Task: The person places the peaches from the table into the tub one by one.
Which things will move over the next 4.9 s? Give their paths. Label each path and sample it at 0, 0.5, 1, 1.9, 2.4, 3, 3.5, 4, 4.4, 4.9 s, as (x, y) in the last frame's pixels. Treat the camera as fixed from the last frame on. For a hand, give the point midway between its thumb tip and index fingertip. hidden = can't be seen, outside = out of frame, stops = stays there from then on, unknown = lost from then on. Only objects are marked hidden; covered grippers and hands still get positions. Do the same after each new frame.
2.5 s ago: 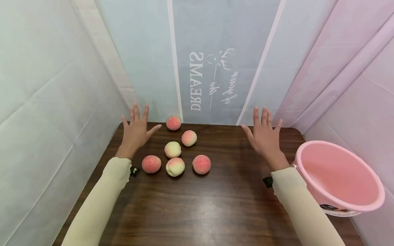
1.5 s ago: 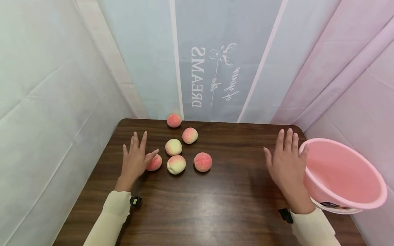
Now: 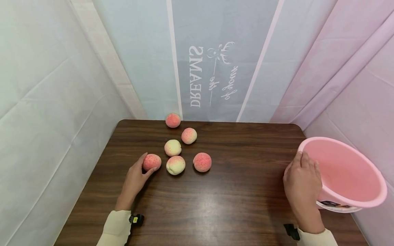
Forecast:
pink plastic tub: (340, 175) (339, 174) (338, 174) (301, 152) (285, 146) (272, 145) (270, 146) (267, 145) (260, 142) (250, 138)
right hand: (303, 157) (302, 159) (302, 161) (277, 152) (264, 152) (255, 154) (257, 156) (259, 156) (253, 152) (244, 150)

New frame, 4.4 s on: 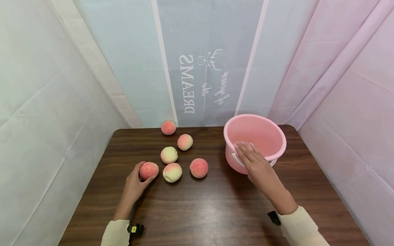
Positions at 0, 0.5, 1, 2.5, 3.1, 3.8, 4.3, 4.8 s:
pink plastic tub: (254, 143) (244, 141) (241, 140) stops
pink-red peach: (149, 172) (150, 171) (152, 170) (186, 122) (203, 115) (218, 113) (225, 114) (228, 117)
left hand: (150, 170) (151, 170) (154, 169) (190, 120) (208, 113) (223, 111) (230, 112) (232, 115)
right hand: (247, 154) (238, 153) (236, 153) (238, 150) stops

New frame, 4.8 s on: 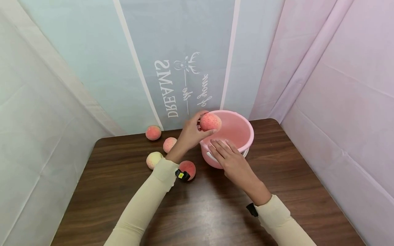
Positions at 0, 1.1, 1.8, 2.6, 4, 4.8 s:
pink-red peach: (211, 123) (223, 146) stops
left hand: (215, 121) (217, 124) (212, 126) (199, 135) (191, 156) (191, 164)

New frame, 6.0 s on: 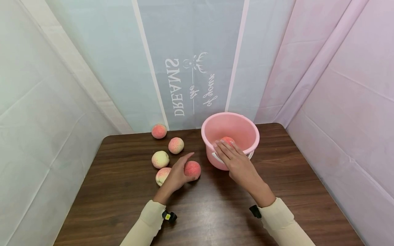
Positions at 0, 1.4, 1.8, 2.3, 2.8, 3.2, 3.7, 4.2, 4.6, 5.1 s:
deep red peach: (192, 170) (193, 169) (193, 167) (191, 163) (189, 160) (188, 157) (188, 153) (189, 149) (190, 146) (193, 141)
left hand: (198, 166) (197, 169) (197, 167) (195, 164) (193, 160) (192, 157) (192, 153) (193, 149) (194, 146) (197, 141)

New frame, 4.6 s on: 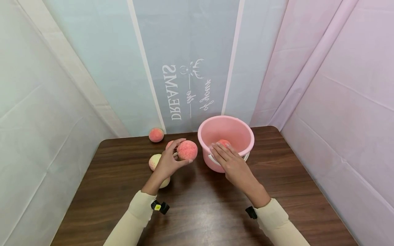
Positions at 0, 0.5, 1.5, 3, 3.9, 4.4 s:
deep red peach: (187, 150) (191, 146) (194, 138) (208, 132) (212, 130) hidden
left hand: (191, 150) (194, 145) (198, 137) (211, 131) (216, 129) (212, 125)

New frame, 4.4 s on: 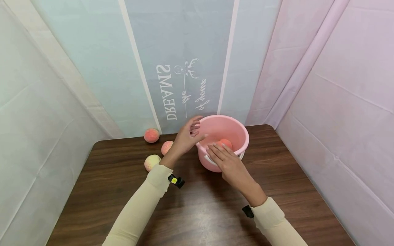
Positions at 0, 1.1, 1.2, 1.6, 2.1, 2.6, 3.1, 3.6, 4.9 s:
yellow and pink peach: (157, 180) (157, 180) (157, 180) (157, 180) (157, 180) (157, 180) (158, 183) (159, 185) (162, 163)
left hand: (207, 125) (178, 145) (174, 149) (163, 160) (156, 167) (156, 175) (160, 181) (161, 183) (164, 161)
right hand: (220, 157) (220, 157) (221, 157) (220, 156) (219, 157) (223, 157) (229, 157) stops

